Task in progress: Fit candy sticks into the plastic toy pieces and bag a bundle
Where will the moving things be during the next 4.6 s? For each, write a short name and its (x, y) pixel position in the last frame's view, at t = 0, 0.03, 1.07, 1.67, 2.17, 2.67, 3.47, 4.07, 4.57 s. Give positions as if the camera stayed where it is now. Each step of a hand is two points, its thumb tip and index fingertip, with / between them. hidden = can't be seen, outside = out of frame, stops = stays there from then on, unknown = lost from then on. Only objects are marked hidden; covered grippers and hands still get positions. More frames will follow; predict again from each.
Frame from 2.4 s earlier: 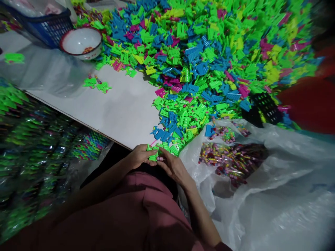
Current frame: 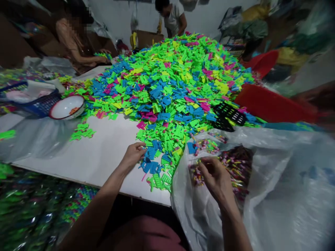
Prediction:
blue plastic toy piece: (146, 155) (146, 157) (138, 170) (145, 169) (150, 168) (149, 171) (150, 178) (146, 181) (151, 187)
candy stick: (196, 162) (189, 164) (145, 172) (152, 172) (158, 171) (157, 173) (160, 182) (156, 184) (161, 180)
left hand: (148, 151)/(147, 147) (146, 152)/(146, 149) (136, 165)/(132, 166) unknown
right hand: (194, 164)/(194, 162) (190, 164)/(189, 161) (146, 171)/(144, 169) unknown

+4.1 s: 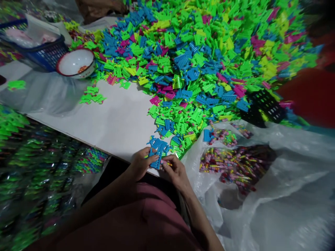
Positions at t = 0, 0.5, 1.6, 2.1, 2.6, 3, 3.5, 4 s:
blue plastic toy piece: (155, 158) (160, 164) (158, 164) (161, 165) (162, 162) (161, 164) (159, 164) (154, 163)
left hand: (160, 156)/(157, 154) (164, 165)/(163, 158) (162, 163)/(158, 157) (166, 164)/(161, 160) (165, 159)/(160, 153) (166, 162)/(161, 155) (162, 161)/(158, 156) (158, 161)/(156, 157)
right hand: (163, 162)/(163, 162) (172, 160)/(169, 158) (168, 164)/(164, 160) (170, 169)/(165, 165) (157, 176)/(166, 157) (155, 175)/(166, 166) (154, 172)/(160, 162) (151, 170)/(157, 169)

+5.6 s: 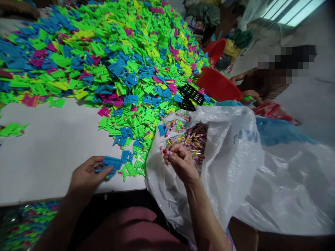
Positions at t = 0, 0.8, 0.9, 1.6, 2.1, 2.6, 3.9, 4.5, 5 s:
blue plastic toy piece: (111, 165) (127, 170) (128, 172) (128, 179) (63, 151) (36, 119) stops
blue plastic toy piece: (127, 156) (127, 156) (127, 156) (127, 156) (127, 156) (126, 154) (103, 167) (117, 175) (116, 185)
candy stick: (169, 153) (138, 166) (138, 169) (133, 178) (71, 143) (16, 114) stops
candy stick: hidden hidden hidden hidden hidden hidden (120, 168) (129, 173) (131, 184)
left hand: (113, 166)/(106, 161) (129, 167)/(128, 162) (129, 170)/(129, 164) (128, 174)/(129, 169) (78, 155)/(70, 149) (128, 160)/(126, 151) (109, 166)/(107, 161) (122, 172)/(123, 163) (124, 181)/(122, 174)
right hand: (169, 155)/(172, 152) (138, 168)/(136, 165) (137, 171)/(136, 167) (137, 178)/(133, 179) (161, 156)/(159, 150) (159, 153)/(158, 147) (125, 171)/(122, 167) (132, 173)/(129, 177) (130, 185)/(129, 188)

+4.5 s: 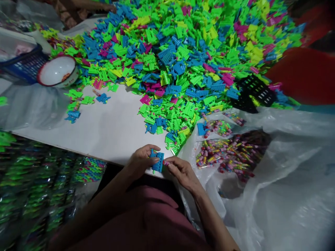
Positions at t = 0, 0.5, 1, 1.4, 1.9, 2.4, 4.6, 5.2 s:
blue plastic toy piece: (157, 161) (157, 169) (140, 150) (82, 115) stops
green plastic toy piece: hidden hidden hidden (151, 123) (148, 130) (152, 144) hidden (75, 95)
candy stick: (167, 163) (169, 172) (155, 153) (86, 106) stops
candy stick: hidden hidden hidden hidden (171, 143) (158, 148) hidden hidden
left hand: (160, 160)/(159, 151) (160, 168)/(157, 160) (136, 147)/(136, 140) (152, 123)/(149, 115) (153, 132)/(149, 121) (149, 134)/(148, 126) unknown
right hand: (168, 164)/(162, 165) (164, 174)/(161, 176) (181, 164)/(179, 158) (196, 150)/(194, 143) (170, 145)/(170, 138) (155, 150)/(154, 148) (198, 145)/(198, 133) (210, 129)/(206, 127)

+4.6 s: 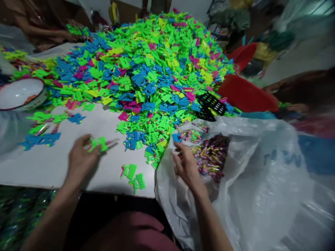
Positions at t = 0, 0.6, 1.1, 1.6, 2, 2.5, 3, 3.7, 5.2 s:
blue plastic toy piece: (176, 139) (179, 136) (165, 130) (128, 172) (109, 195) (132, 182) (134, 178) (137, 188) (71, 126)
blue plastic toy piece: hidden hidden hidden hidden hidden hidden hidden (125, 151) (115, 143)
candy stick: hidden hidden (179, 135) (182, 139) (127, 187) (144, 181) (146, 178) (148, 191) hidden
right hand: (170, 156)/(170, 145) (181, 139)/(178, 138) (183, 139)/(178, 132) (191, 146)/(183, 142) (120, 193)/(122, 188) (139, 184)/(140, 178) (141, 179)/(141, 178) (145, 193)/(144, 190) (184, 160)/(175, 156)

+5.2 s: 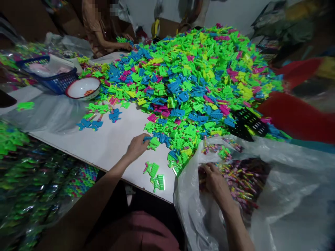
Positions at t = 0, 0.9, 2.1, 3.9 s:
blue plastic toy piece: (147, 139) (158, 170) (163, 178) (113, 124)
candy stick: hidden (167, 175) (171, 183) hidden
left hand: (148, 140)/(150, 137) (164, 169)/(159, 163) (169, 180)/(164, 174) unknown
right hand: (209, 173)/(199, 167) (172, 177)/(172, 173) (172, 187)/(168, 182) (167, 169)/(166, 167)

